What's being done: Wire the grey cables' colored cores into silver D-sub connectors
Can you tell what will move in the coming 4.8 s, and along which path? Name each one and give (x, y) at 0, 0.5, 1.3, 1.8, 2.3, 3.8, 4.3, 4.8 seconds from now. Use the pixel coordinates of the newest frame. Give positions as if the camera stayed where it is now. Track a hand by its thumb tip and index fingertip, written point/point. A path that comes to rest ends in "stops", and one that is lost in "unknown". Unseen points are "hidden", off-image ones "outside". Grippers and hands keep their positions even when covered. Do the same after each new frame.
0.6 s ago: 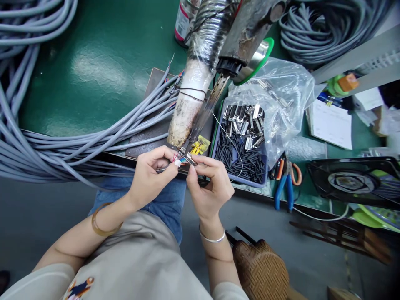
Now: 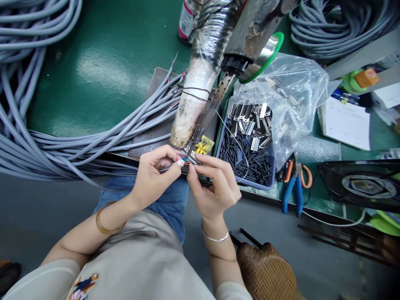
right hand: (192, 166)/(192, 170) (191, 167)/(192, 174) (190, 163)/(191, 168) (210, 176)/(213, 174) (194, 171)/(193, 172) (195, 171)/(195, 174) stops

